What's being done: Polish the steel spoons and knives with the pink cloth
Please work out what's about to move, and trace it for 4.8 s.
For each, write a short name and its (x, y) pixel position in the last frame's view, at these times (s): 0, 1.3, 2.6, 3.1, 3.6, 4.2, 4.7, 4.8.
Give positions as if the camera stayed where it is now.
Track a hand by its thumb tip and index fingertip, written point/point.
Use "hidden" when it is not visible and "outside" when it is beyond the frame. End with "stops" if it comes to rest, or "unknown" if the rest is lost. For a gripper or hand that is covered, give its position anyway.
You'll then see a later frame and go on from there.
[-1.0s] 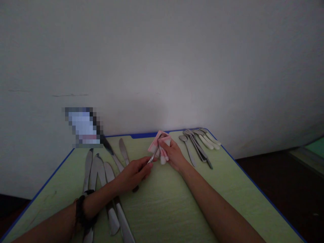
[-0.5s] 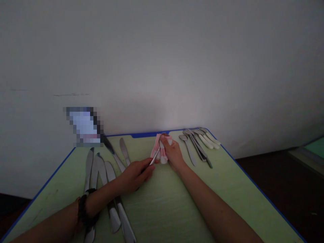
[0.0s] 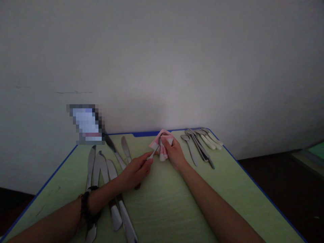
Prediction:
left hand: (153, 159)/(157, 158) (155, 164)/(160, 160) (155, 167)/(157, 171) (155, 166)/(155, 171) (154, 172)/(158, 170) (156, 170)/(157, 175) (155, 170)/(154, 174) (155, 172)/(150, 177)
right hand: (162, 137)/(161, 136) (161, 139)/(161, 137) (169, 135)/(165, 145) (163, 137)/(160, 144) (171, 133)/(167, 138) (169, 133)/(166, 137) (171, 131)/(167, 136) (171, 131)/(167, 136)

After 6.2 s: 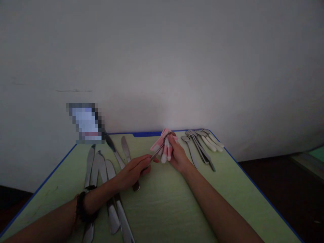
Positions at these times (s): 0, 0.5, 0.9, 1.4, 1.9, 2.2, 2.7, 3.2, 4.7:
steel spoon: (161, 146) (161, 147) (160, 145) (158, 149) (158, 152) (158, 150) (161, 148) (161, 151) (160, 151)
left hand: (151, 157)/(156, 163) (151, 157)/(147, 173) (149, 155)/(144, 170) (152, 161)/(146, 176) (155, 168)/(148, 176) (155, 164)/(148, 175) (154, 166)/(148, 176) (154, 168)/(144, 179) (154, 170)/(144, 182)
right hand: (169, 134)/(165, 138) (168, 134)/(164, 138) (170, 132)/(165, 137) (163, 137)/(161, 140) (161, 139)/(160, 143) (163, 136)/(162, 140) (164, 137)/(161, 144) (172, 132)/(168, 141) (166, 135)/(164, 141)

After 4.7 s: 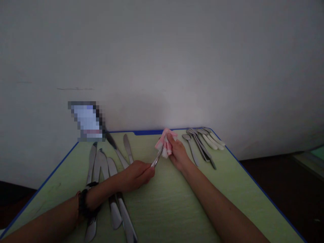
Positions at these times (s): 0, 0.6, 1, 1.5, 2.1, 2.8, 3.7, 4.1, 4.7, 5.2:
pink and white cloth: (166, 142) (161, 145) (166, 141) (163, 142) (164, 143) (163, 144) (159, 153) (159, 153) (159, 153) (162, 147)
steel spoon: (161, 149) (159, 148) (164, 143) (163, 141) (162, 143) (163, 142) (160, 137) (154, 132) stops
left hand: (155, 168)/(145, 180) (155, 166)/(147, 179) (150, 155)/(149, 169) (153, 156)/(148, 164) (154, 157)/(147, 165) (154, 158)/(153, 166) (152, 152)/(149, 163) (151, 151)/(149, 162) (152, 153)/(149, 165) (150, 154)/(149, 162)
right hand: (167, 133)/(165, 140) (163, 134)/(163, 146) (172, 131)/(167, 135) (171, 131)/(163, 134) (169, 131)/(162, 135) (167, 133)/(162, 137) (155, 144)/(151, 146) (154, 144)/(152, 149) (155, 143)/(153, 146) (162, 137)/(160, 141)

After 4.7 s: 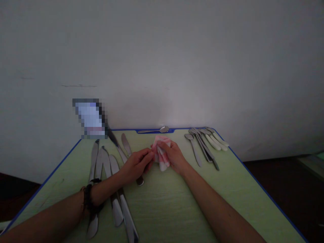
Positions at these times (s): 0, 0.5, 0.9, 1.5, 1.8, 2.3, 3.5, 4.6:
pink and white cloth: (162, 152) (164, 146) (166, 146) (165, 146) (164, 147) (163, 144) (163, 147) (163, 150)
steel spoon: (155, 131) (155, 131) (155, 131) (156, 134) (154, 134) (161, 123) (170, 136) (170, 136)
left hand: (154, 152)/(151, 164) (153, 153)/(151, 161) (143, 140)/(145, 132) (142, 139)/(143, 141) (142, 138)/(142, 140) (151, 135)/(150, 141) (158, 147)/(154, 152) (159, 149)/(154, 154)
right hand: (158, 142)/(156, 145) (165, 136)/(163, 140) (167, 136)/(165, 139) (167, 136)/(166, 139) (166, 136)/(164, 139) (173, 130)/(163, 136) (161, 143)/(159, 144) (159, 147)/(158, 144)

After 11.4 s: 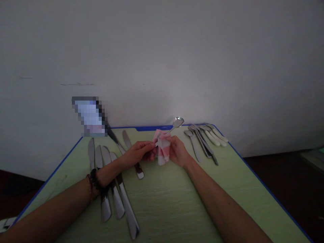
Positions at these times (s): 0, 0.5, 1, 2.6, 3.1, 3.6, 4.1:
right hand: (164, 138)/(158, 140) (157, 144)/(155, 144) unknown

